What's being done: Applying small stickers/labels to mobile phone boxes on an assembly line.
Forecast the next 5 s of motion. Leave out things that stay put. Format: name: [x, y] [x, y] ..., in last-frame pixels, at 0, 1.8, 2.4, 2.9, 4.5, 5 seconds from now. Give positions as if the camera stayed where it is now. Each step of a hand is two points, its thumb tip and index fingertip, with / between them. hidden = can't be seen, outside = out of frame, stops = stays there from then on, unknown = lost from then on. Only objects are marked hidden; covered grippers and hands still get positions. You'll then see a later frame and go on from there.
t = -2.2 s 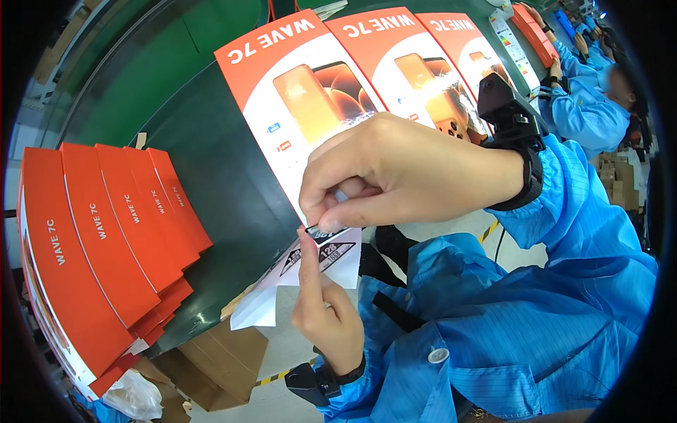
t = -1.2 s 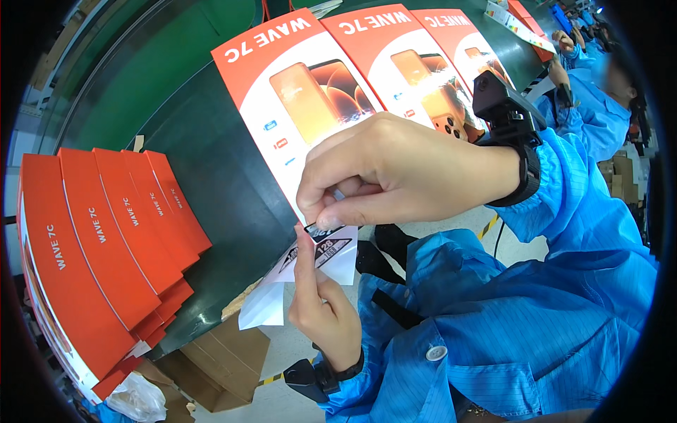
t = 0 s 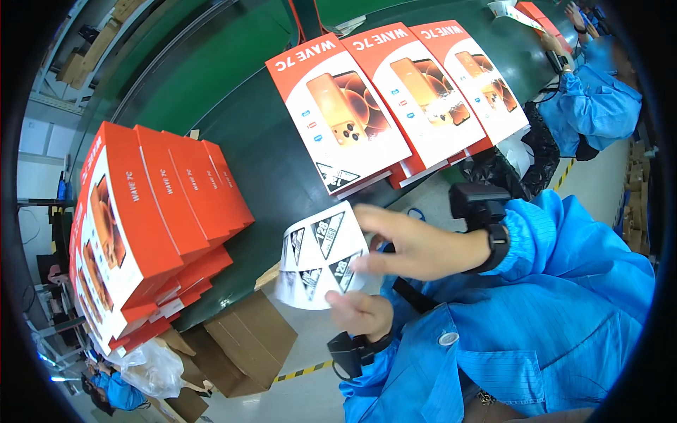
white sticker backing sheet: [320, 257] [410, 274] [436, 258] [476, 188] [476, 230] [493, 221]
black triangular 128 sticker: hidden [405, 252] [504, 166] [430, 159] [424, 155] [424, 155]
left hand: [357, 296]/[313, 294] [385, 267]/[366, 262] [412, 255]/[401, 257] [471, 195]/[468, 197] [442, 213]/[442, 219] [456, 198]/[456, 217]
right hand: [354, 270]/[331, 234] [422, 258]/[417, 244] [507, 181]/[502, 178] [421, 155]/[419, 145] [454, 189]/[448, 165] [544, 165]/[535, 160]

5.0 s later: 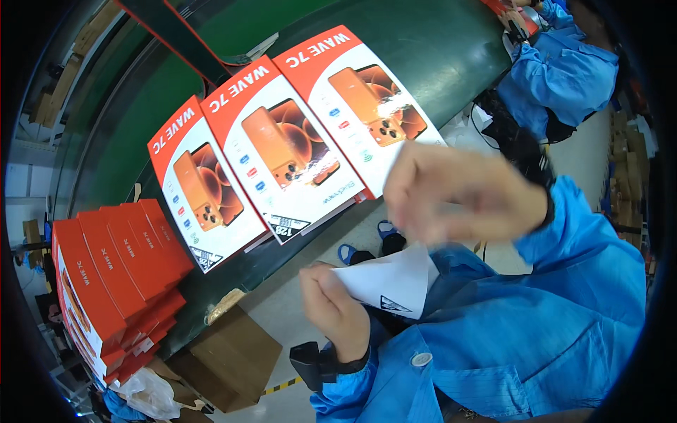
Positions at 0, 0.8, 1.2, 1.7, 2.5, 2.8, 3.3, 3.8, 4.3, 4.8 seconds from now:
white sticker backing sheet: [386, 283] [443, 222] [445, 221] [339, 281] [474, 192] [475, 153] [429, 214] [358, 282] [323, 292] [292, 277]
orange and white phone box: [201, 185] [201, 185] [201, 185] [201, 185] [426, 95] [410, 76] stops
orange and white phone box: [280, 148] [280, 148] [280, 148] [280, 148] [475, 90] [458, 68] stops
orange and white phone box: [360, 106] [360, 106] [360, 106] [360, 106] [508, 80] [486, 60] stops
black triangular 128 sticker: [286, 227] [286, 227] [286, 227] [286, 227] [487, 126] [471, 105] [474, 105] [474, 105] hidden hidden
black triangular 128 sticker: [418, 241] [377, 184] [379, 185] [372, 180] [521, 116] [499, 92] [500, 91] [500, 91] hidden hidden
black triangular 128 sticker: hidden hidden hidden hidden hidden hidden hidden [367, 278] [319, 281] [225, 253]
left hand: [327, 267]/[342, 278] [431, 207]/[420, 217] [433, 207]/[420, 216] [208, 274]/[212, 232] [452, 112]/[450, 121] [440, 100]/[437, 101] [405, 236]/[370, 202] [344, 289]/[337, 291] [299, 288]/[300, 303] [274, 288]/[274, 283]
right hand: [427, 246]/[415, 234] [370, 178]/[366, 168] [372, 185]/[366, 171] [393, 83]/[384, 42] [521, 90]/[506, 82] [495, 64]/[493, 53] [446, 181]/[427, 123] [376, 295]/[371, 278] [336, 287]/[325, 283] [220, 243]/[221, 236]

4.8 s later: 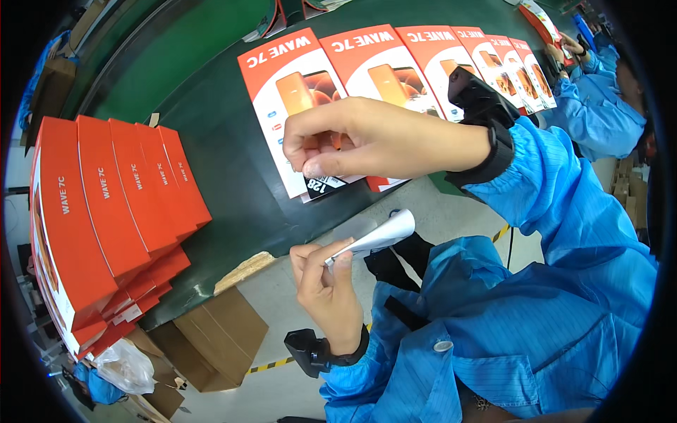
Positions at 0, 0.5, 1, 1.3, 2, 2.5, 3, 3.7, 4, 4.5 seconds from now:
white sticker backing sheet: [376, 236] [398, 216] [395, 210] [394, 209] [389, 269] [419, 267] [456, 235] [454, 227] [455, 225] [422, 247]
black triangular 128 sticker: [322, 185] [298, 189] [298, 187] [295, 189] [296, 183] stops
black triangular 128 sticker: hidden hidden hidden hidden [371, 259] [395, 247] [405, 180] [393, 178] [386, 167] [396, 169]
left hand: [350, 248]/[348, 242] [391, 221]/[382, 227] [386, 215]/[375, 225] [383, 218]/[375, 222] [350, 258]/[357, 257] [362, 248]/[375, 257] [455, 220]/[448, 219] [447, 213]/[443, 210] [446, 208]/[442, 208] [390, 224]/[367, 199]
right hand: [308, 173]/[308, 166] [292, 179]/[295, 174] [291, 180]/[295, 174] [303, 196]/[292, 180] [386, 262]/[380, 241] [395, 257]/[389, 249] [400, 170]/[399, 161] [389, 169]/[388, 163] [386, 160]/[383, 119] [437, 261]/[405, 206]

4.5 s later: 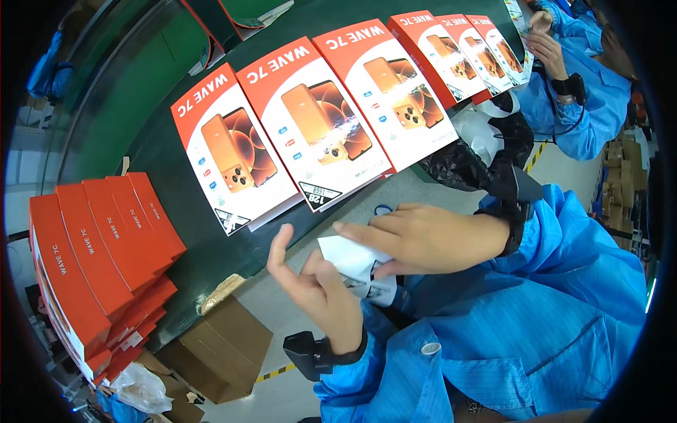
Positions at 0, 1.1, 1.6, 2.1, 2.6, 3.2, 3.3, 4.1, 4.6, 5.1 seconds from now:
white sticker backing sheet: [358, 270] [407, 244] [451, 194] [450, 187] [450, 186] [449, 187] [449, 186] [448, 196] [284, 233] [459, 104]
orange and white phone box: [231, 150] [231, 150] [231, 150] [231, 150] [231, 150] [231, 150] [231, 150] [231, 150] [244, 132] [439, 39]
orange and white phone box: [312, 122] [312, 122] [312, 122] [312, 122] [312, 122] [312, 122] [312, 122] [312, 122] [338, 115] [481, 49]
orange and white phone box: [389, 92] [389, 92] [389, 92] [389, 92] [389, 92] [389, 92] [389, 92] [381, 86] [413, 88] [505, 45]
black triangular 128 sticker: [317, 195] [317, 195] [317, 195] [317, 195] [317, 195] [317, 195] [317, 195] [317, 195] [348, 195] [501, 82]
black triangular 128 sticker: hidden [423, 224] [402, 164] [400, 166] [403, 163] [399, 166] [398, 166] [384, 154] [411, 156] [518, 71]
left hand: [314, 254]/[295, 229] [366, 242]/[365, 248] [446, 207]/[448, 192] [448, 201]/[444, 193] [448, 199]/[442, 200] [447, 202]/[441, 195] [446, 199]/[440, 200] [441, 196]/[436, 198] [234, 196]/[242, 178] [438, 43]/[443, 51]
right hand: [384, 278]/[340, 228] [423, 242]/[422, 230] [394, 159]/[391, 153] [394, 161]/[392, 155] [397, 159]/[395, 153] [394, 163]/[390, 156] [391, 162]/[390, 156] [361, 120]/[362, 85] [431, 112]/[416, 74] [513, 45]/[507, 36]

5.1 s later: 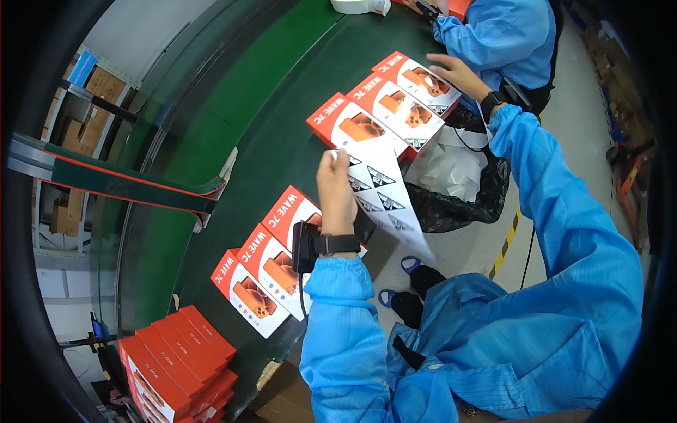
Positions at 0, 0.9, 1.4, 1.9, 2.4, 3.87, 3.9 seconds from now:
white sticker backing sheet: [381, 196] [320, 352] [303, 347] [329, 350] [292, 341] [349, 329] [349, 329]
orange and white phone box: [354, 129] [371, 127] stops
orange and white phone box: [298, 220] [298, 220] [297, 236] [314, 225] [308, 238] stops
black triangular 128 sticker: hidden [299, 348] [285, 281] [337, 221] [344, 215] [278, 332] [278, 332]
left hand: [341, 153]/[349, 155] [292, 345]/[307, 343] [276, 330]/[285, 334] [302, 351]/[312, 341] [259, 336]/[255, 317] [342, 319]/[340, 326] [342, 319]/[340, 326]
right hand: [431, 74]/[426, 65] [300, 349]/[296, 345] [276, 271]/[278, 270] [335, 214]/[334, 212] [345, 199]/[352, 201] [276, 328]/[273, 327] [275, 328]/[273, 326]

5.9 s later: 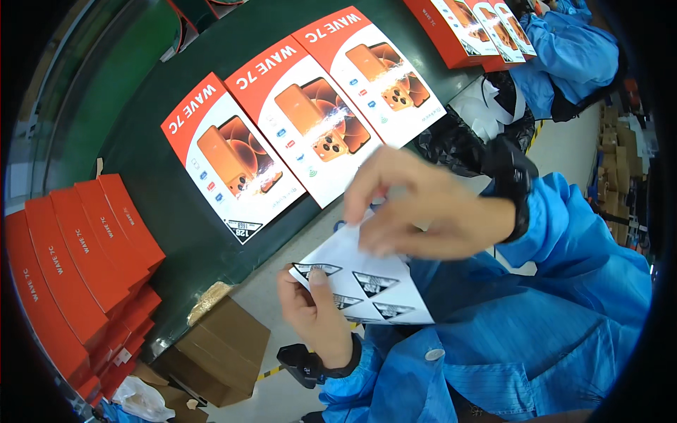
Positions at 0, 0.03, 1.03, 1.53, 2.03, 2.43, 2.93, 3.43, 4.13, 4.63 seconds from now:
white sticker backing sheet: [365, 280] [363, 278] [401, 208] [402, 207] [400, 208] [387, 263] [406, 237] [449, 188] stops
black triangular 128 sticker: [365, 231] [371, 232] [326, 197] [330, 194] [321, 194] stops
black triangular 128 sticker: hidden hidden hidden hidden hidden [353, 244] [424, 122] [397, 143] [396, 144] [386, 141]
left hand: [323, 266]/[317, 260] [323, 265]/[316, 259] [388, 220]/[382, 218] [389, 218]/[384, 217] [387, 219]/[383, 212] [341, 247]/[346, 252] [365, 225]/[367, 233] [441, 177]/[435, 175] [438, 175]/[432, 175] [435, 177]/[430, 177]
right hand: [373, 233]/[367, 227] [379, 225]/[372, 220] [320, 191]/[321, 181] [321, 191]/[325, 180] [323, 196]/[292, 176] [359, 246]/[351, 230] [432, 115]/[423, 113] [392, 139]/[391, 134] [392, 137]/[392, 134] [387, 144]/[374, 111]

